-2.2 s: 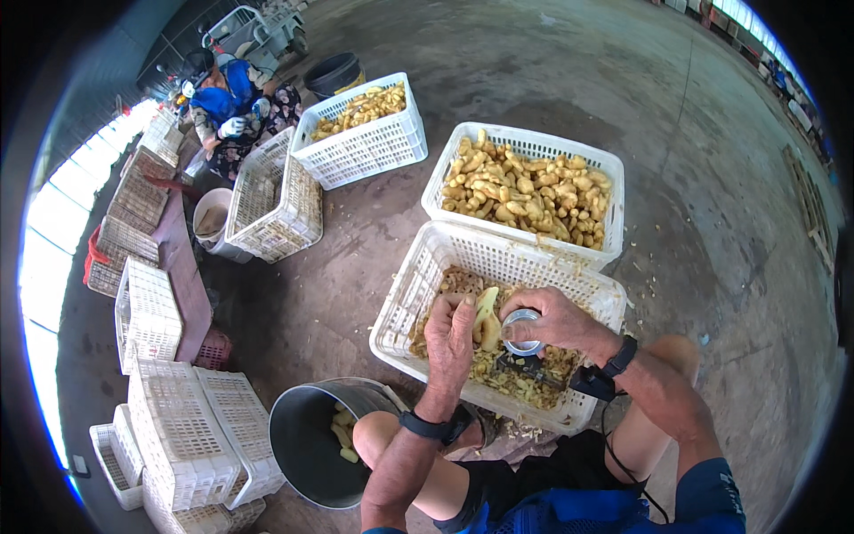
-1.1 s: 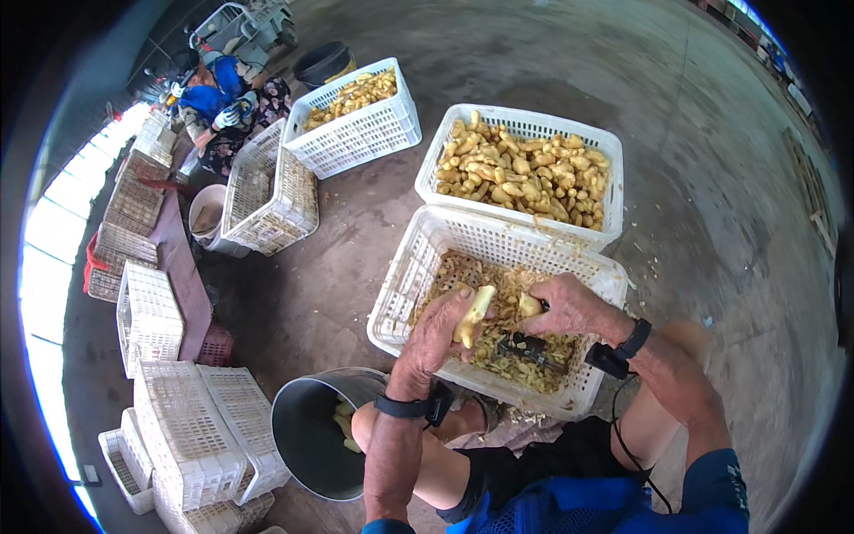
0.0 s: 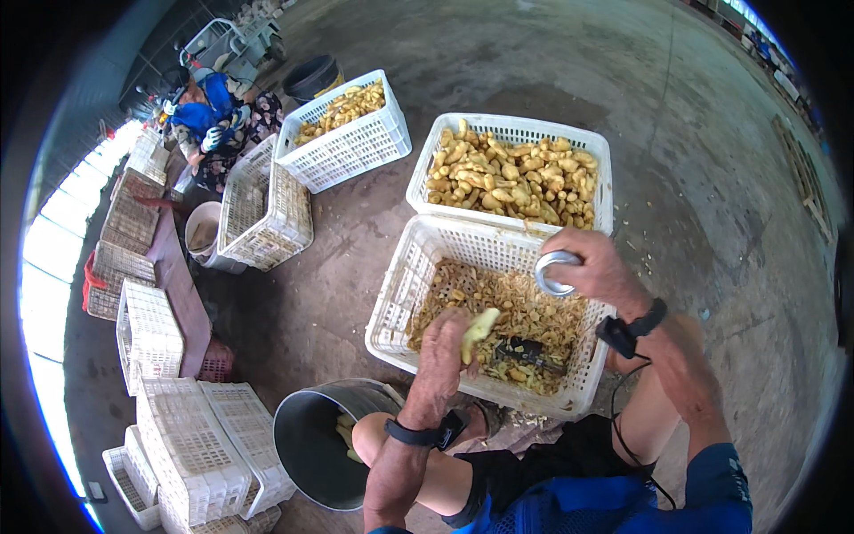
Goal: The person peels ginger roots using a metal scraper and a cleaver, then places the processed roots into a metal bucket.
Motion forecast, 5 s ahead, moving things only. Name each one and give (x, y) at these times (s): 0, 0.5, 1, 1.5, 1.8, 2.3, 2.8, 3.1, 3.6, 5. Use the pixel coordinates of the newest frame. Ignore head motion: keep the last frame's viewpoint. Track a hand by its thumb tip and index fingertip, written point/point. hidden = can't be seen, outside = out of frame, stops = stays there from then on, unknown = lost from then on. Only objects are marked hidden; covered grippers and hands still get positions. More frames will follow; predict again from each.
pale yellow ginger root: (478, 332) (490, 361) (512, 416) (531, 437) (536, 444) (529, 455) (532, 453) (529, 452) (531, 446) (532, 458)
round metal scraper: (558, 274) (527, 353) (563, 419) (573, 413) (574, 422) (560, 438) (567, 435) (563, 448) (568, 434) (557, 446)
left hand: (465, 311)/(480, 317) (481, 330)/(503, 343) (493, 392)/(521, 402) (523, 416)/(542, 417) (522, 423)/(542, 423) (516, 427)/(545, 430) (524, 428)/(546, 435) (510, 420)/(542, 433) (511, 429)/(546, 437) (520, 435)/(543, 436)
right hand: (543, 282)/(540, 266) (521, 360)/(513, 334) (556, 423)/(549, 400) (567, 417)/(561, 399) (569, 419)/(564, 402) (556, 441)/(546, 419) (563, 436)/(553, 419) (560, 453)/(550, 435) (563, 439)/(556, 419) (552, 452)/(540, 438)

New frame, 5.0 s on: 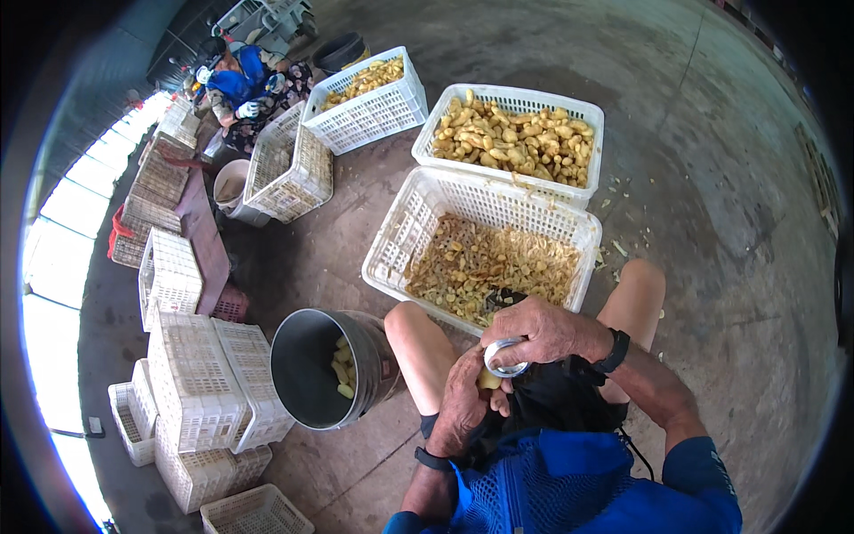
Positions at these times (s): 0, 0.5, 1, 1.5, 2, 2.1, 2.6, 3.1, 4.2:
pale yellow ginger root: (490, 378) (485, 373) (480, 369) (485, 378) (486, 379) (487, 375) (488, 380) (472, 347) (477, 363)
round metal scraper: (506, 356) hidden hidden hidden hidden hidden (504, 370) (533, 353) (510, 370)
left hand: (477, 350)/(502, 358) (477, 349)/(498, 356) (465, 342)/(494, 349) (477, 351)/(499, 358) (481, 355)/(502, 369) (480, 350)/(503, 366) (482, 347)/(503, 374) (471, 356)/(480, 341) (455, 344)/(487, 332)
right hand: (500, 361)/(489, 345) (500, 367)/(488, 346) (515, 338)/(508, 315) (524, 321)/(519, 296) (519, 312)/(517, 291) (509, 354)/(502, 334) (506, 373)/(497, 350) (516, 333)/(516, 328) (490, 369)/(476, 351)

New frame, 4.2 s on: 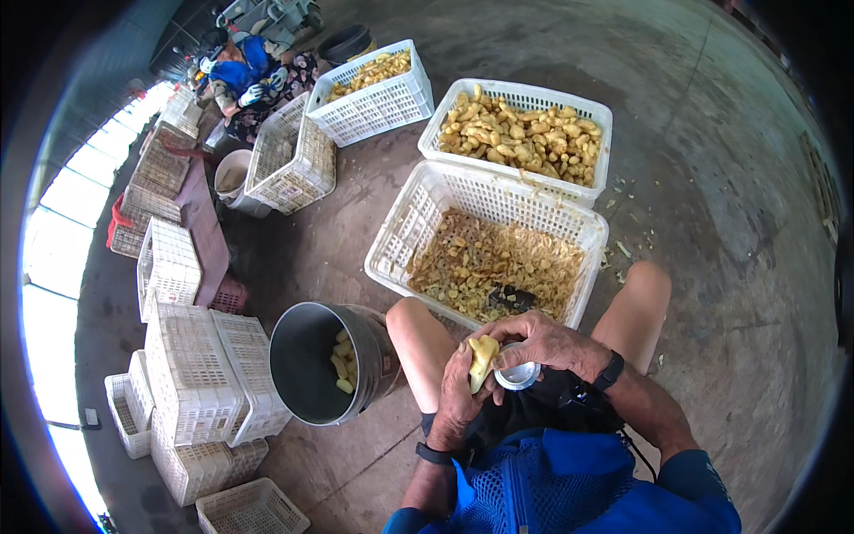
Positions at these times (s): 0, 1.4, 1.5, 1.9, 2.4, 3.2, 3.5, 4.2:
pale yellow ginger root: (482, 360) (497, 352) (496, 354) (490, 347) (485, 356) (491, 366) (492, 375) (485, 364)
round metal scraper: (516, 368) (545, 361) (539, 366) (523, 367) (511, 346) (521, 353) (553, 290) (511, 359)
left hand: (460, 341)/(492, 329) (512, 366)/(496, 333) (512, 365)/(498, 333) (480, 347)/(501, 334) (473, 337)/(489, 332) (478, 351)/(500, 349) (479, 363)/(497, 354) (471, 353)/(494, 346)
right hand: (496, 367)/(482, 348) (525, 348)/(524, 345) (515, 356)/(522, 352) (505, 356)/(507, 345) (493, 360)/(496, 334) (506, 361)/(510, 338) (527, 299)/(531, 286) (498, 367)/(500, 346)

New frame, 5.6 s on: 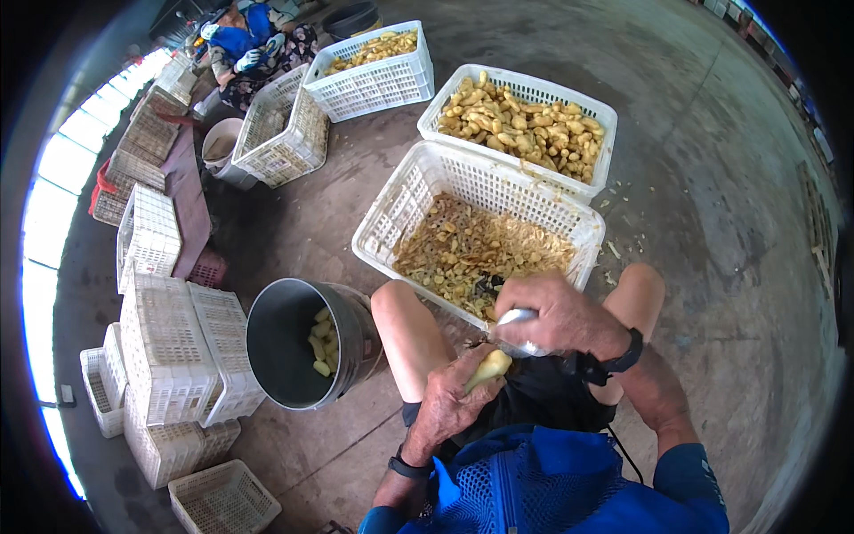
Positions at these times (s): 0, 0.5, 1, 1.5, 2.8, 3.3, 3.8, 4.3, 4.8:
pale yellow ginger root: (488, 370) (483, 379) (473, 368) (474, 383) (479, 388) (473, 385) (469, 375) (473, 374) (476, 379)
round metal scraper: (523, 332) (533, 311) (535, 325) (500, 362) (526, 336) (509, 368) (508, 362) (505, 359) (502, 358)
left hand: (499, 382)/(493, 349) (492, 391)/(485, 352) (484, 382)/(480, 352) (489, 390)/(489, 365) (472, 387)/(488, 386) (474, 385)/(486, 382) (451, 354)/(483, 363) (461, 352)/(485, 364) (464, 344)/(493, 361)
right hand: (501, 330)/(511, 316) (507, 316)/(519, 305) (508, 322)/(521, 311) (485, 361)/(494, 346) (499, 348)/(508, 328) (492, 376)/(496, 353) (489, 368)/(497, 350) stops

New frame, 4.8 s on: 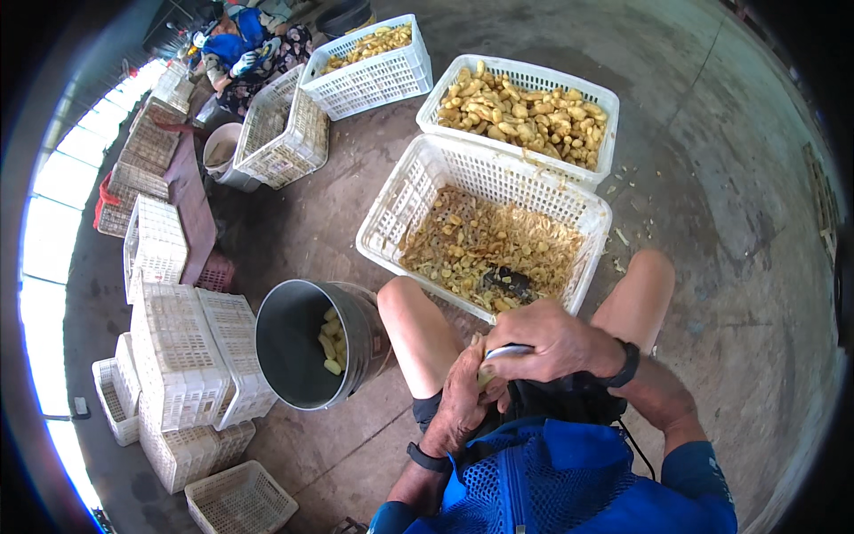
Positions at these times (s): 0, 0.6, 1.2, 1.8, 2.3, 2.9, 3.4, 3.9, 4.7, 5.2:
pale yellow ginger root: (484, 374) (500, 370) (496, 385) (496, 361) (491, 366) (491, 356) (487, 357) (493, 361) (485, 374) (490, 351)
round metal scraper: (508, 354) (551, 320) (583, 289) (523, 328) (539, 301) (536, 330) (520, 351) (538, 318) (529, 352) (532, 308)
left hand: (471, 339)/(502, 355) (480, 352)/(511, 356) (484, 357)/(516, 369) (477, 344)/(501, 360) (474, 343)/(499, 367) (472, 347)/(493, 359) (468, 334)/(495, 356) (478, 340)/(500, 361) (470, 348)/(502, 362) (497, 371)/(490, 332)
right hand: (495, 360)/(504, 342) (531, 317)/(542, 304) (560, 296)/(569, 287) (511, 331)/(518, 318) (521, 305)/(529, 294) (516, 340)/(524, 327) (506, 357)/(511, 341) (527, 314)/(537, 299) (517, 357)/(523, 335) (511, 315)/(520, 308)

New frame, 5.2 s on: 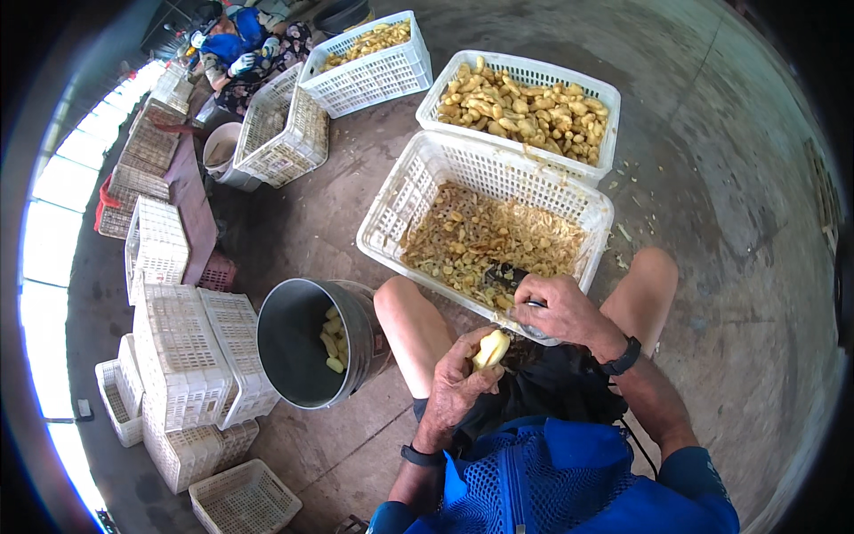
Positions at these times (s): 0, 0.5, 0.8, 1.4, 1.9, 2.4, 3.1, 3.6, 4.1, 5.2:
pale yellow ginger root: (491, 350) (469, 357) (444, 368) (437, 336) (428, 344) (443, 349) (461, 345) (466, 348) (471, 350) (469, 360)
dark-bladed cleaver: (506, 276) (506, 276) (506, 276) (508, 275) (501, 272) (524, 216) (492, 296) (498, 298) (498, 295) (486, 297)
left hand: (499, 370)/(492, 331) (474, 381)/(474, 332) (428, 384)/(452, 343) (419, 334)/(436, 314) (399, 354)/(428, 323) (417, 338)/(438, 322) (445, 325)/(460, 312) (442, 323)/(463, 312) (447, 324)/(470, 317) (455, 321)/(483, 308)
right hand: (513, 314)/(521, 306) (514, 303)/(516, 298) (534, 309)/(533, 304) (533, 303)/(535, 299) (527, 297)/(535, 292) (537, 260)/(547, 265) (504, 349)/(494, 348) (502, 352)/(491, 342) (505, 352)/(493, 344) (504, 347)/(495, 349)

